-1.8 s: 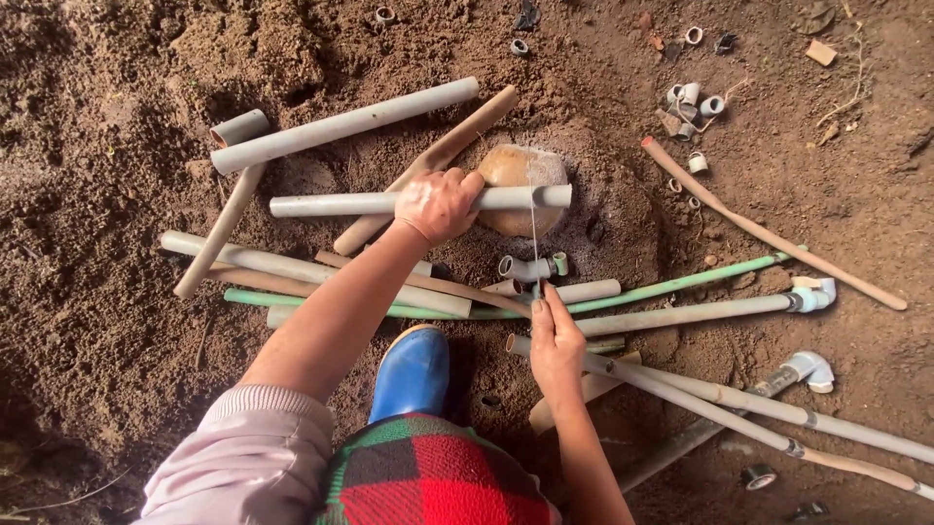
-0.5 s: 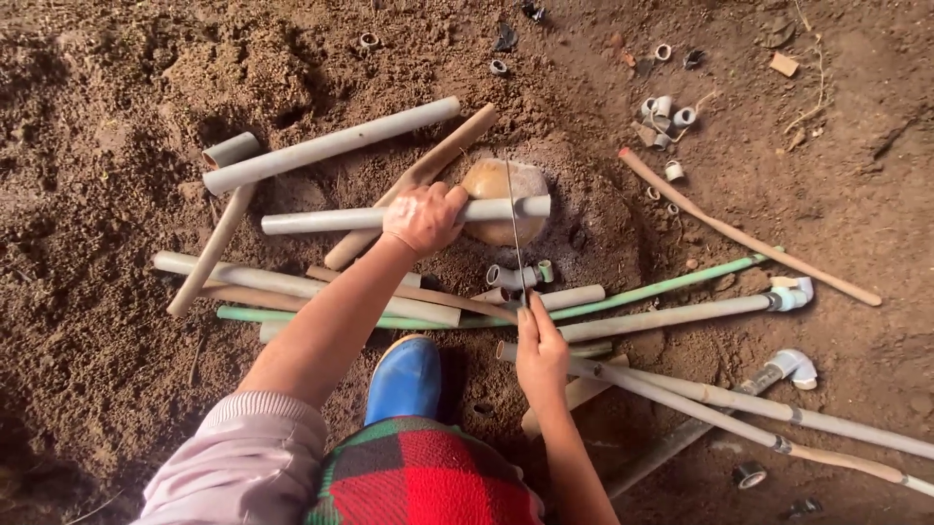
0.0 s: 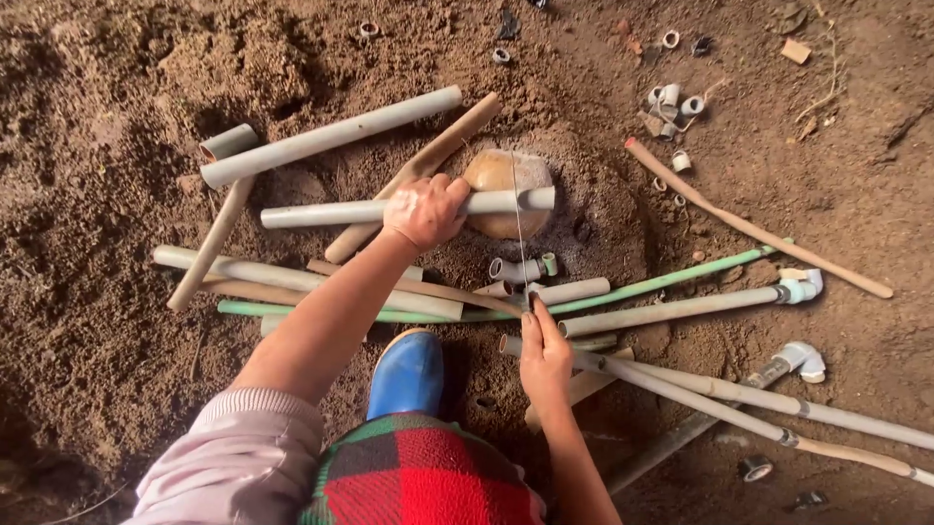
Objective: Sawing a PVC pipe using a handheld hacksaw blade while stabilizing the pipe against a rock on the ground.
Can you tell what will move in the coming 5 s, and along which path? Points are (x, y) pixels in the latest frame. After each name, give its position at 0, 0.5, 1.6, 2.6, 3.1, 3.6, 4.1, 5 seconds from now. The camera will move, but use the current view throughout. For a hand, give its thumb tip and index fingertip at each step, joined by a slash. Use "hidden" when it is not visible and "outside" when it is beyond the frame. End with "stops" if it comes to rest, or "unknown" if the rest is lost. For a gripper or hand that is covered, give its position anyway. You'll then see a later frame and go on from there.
hacksaw blade: (520, 230) (519, 230) (539, 236) (522, 243) (522, 262) (522, 237) (522, 211) (519, 224)
right hand: (525, 322)/(535, 306) (524, 310)/(533, 291) (529, 325)/(534, 308) (513, 308)/(522, 291) (518, 325)/(526, 312) (515, 312)/(523, 298) (517, 294)/(526, 281) (513, 308)/(525, 294)

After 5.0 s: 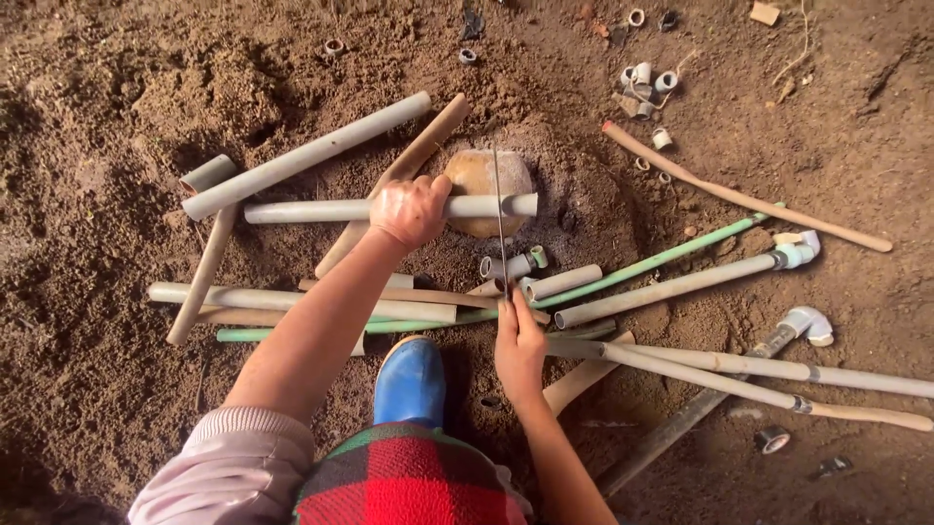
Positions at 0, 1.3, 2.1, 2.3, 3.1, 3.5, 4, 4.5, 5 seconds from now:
hacksaw blade: (501, 223) (500, 229) (500, 209) (502, 231) (502, 241) (502, 241) (503, 234) (500, 210) (498, 192)
right hand: (504, 307)/(516, 291) (503, 314)/(513, 293) (501, 296)/(513, 280) (497, 317)/(511, 299) (500, 323)/(513, 302) (503, 325)/(514, 305) (504, 316)/(514, 301) (501, 294)/(511, 281) (494, 279)/(507, 262)

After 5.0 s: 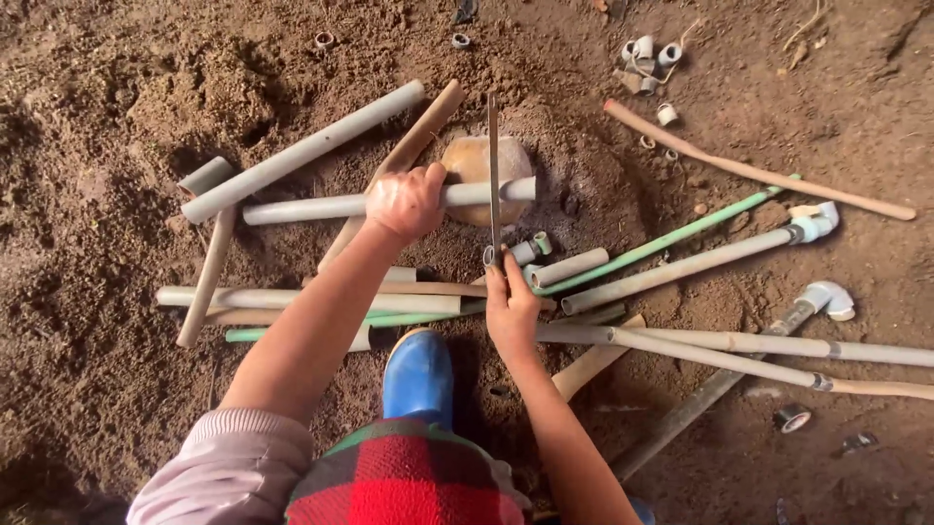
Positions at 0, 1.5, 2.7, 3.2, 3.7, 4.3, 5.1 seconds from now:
hacksaw blade: (493, 181) (519, 237) (504, 241) (504, 241) (502, 231) (500, 226) (499, 224)
right hand: (493, 270)/(506, 252) (533, 318)/(537, 290) (516, 315)/(525, 289) (517, 319)/(526, 293) (514, 317)/(525, 291) (512, 310)/(523, 285) (512, 304)/(521, 279)

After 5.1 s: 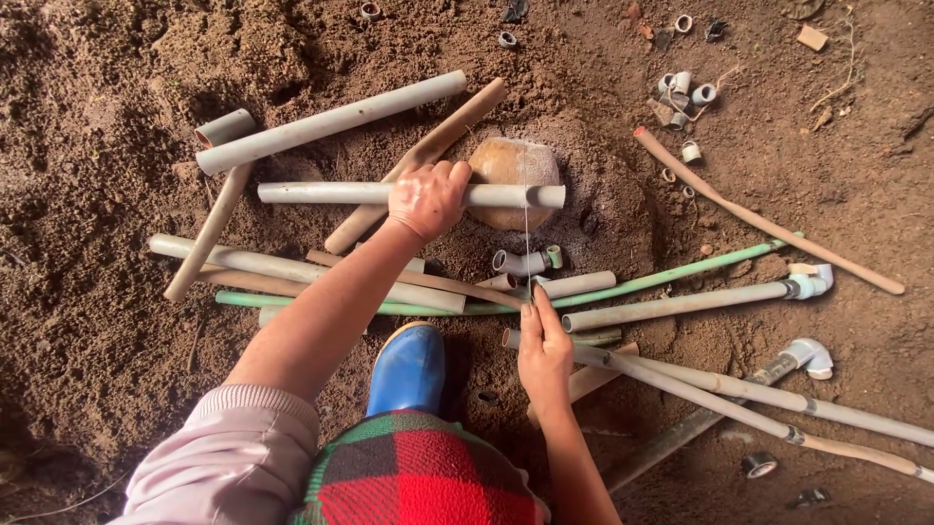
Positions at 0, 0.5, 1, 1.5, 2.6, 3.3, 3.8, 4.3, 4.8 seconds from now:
hacksaw blade: (527, 230) (526, 223) (526, 231) (527, 227) (529, 231) (528, 243) (528, 240) (529, 213) (526, 206)
right hand: (527, 312)/(537, 289) (525, 304)/(536, 283) (525, 319)/(538, 298) (526, 310)/(536, 290) (525, 310)/(539, 294) (527, 323)/(538, 302) (522, 318)/(538, 299) (522, 290)/(536, 273) (521, 289)/(534, 270)

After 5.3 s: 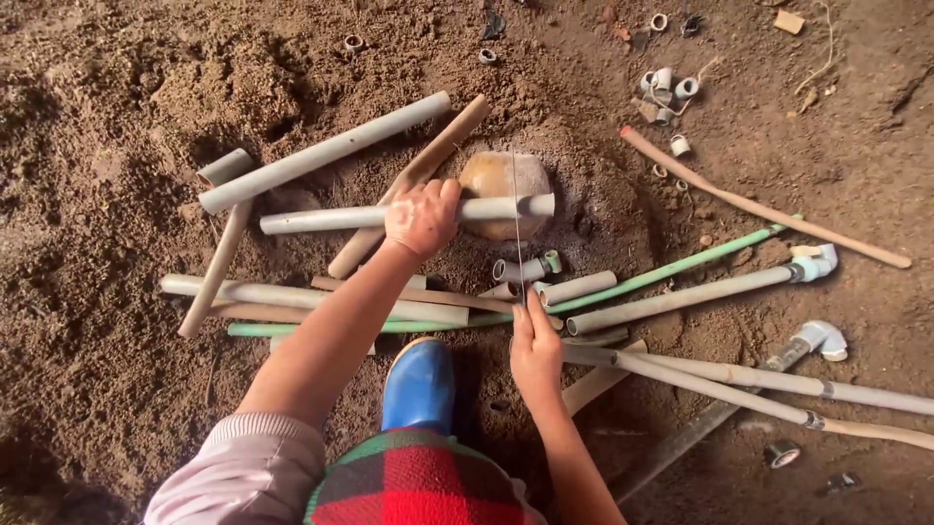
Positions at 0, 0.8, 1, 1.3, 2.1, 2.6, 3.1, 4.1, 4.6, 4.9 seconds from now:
hacksaw blade: (518, 232) (516, 194) (521, 263) (581, 232) (518, 253) (516, 233) (519, 244) (517, 221) (517, 237) (516, 208)
right hand: (518, 312)/(531, 291) (516, 278)/(530, 258) (527, 340)/(535, 319) (566, 342)/(571, 312) (527, 339)/(534, 315) (520, 320)/(528, 299) (521, 328)/(531, 306) (518, 306)/(528, 285) (519, 319)/(530, 297) (519, 298)/(528, 275)

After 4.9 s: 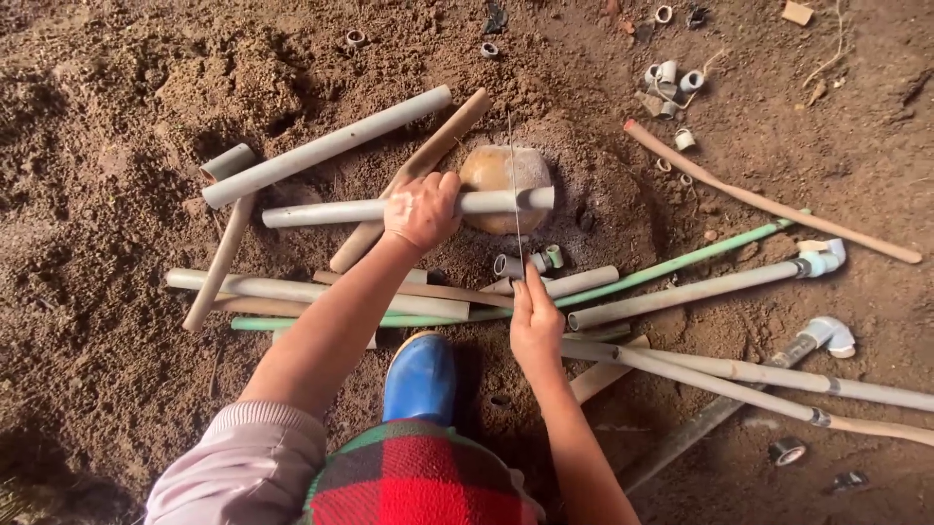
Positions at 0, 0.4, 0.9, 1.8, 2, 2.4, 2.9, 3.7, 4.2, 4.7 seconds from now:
hacksaw blade: (517, 203) (516, 193) (515, 200) (525, 246) (518, 244) (519, 245) (515, 213) (515, 196) (517, 223) (517, 221)
left hand: (461, 200)/(452, 194) (457, 202)/(450, 196) (461, 197)/(453, 198) (456, 200)/(448, 197) (460, 204)/(449, 194) (459, 205)/(448, 194) (460, 201)/(450, 194) (458, 198)/(450, 195) (458, 197)/(450, 199) (457, 218)/(451, 211)
right hand: (519, 293)/(529, 270) (518, 279)/(529, 257) (520, 289)/(529, 266) (527, 328)/(537, 308) (519, 329)/(533, 306) (518, 328)/(532, 305) (517, 298)/(526, 274) (516, 281)/(530, 259) (516, 297)/(525, 278) (517, 301)/(530, 282)

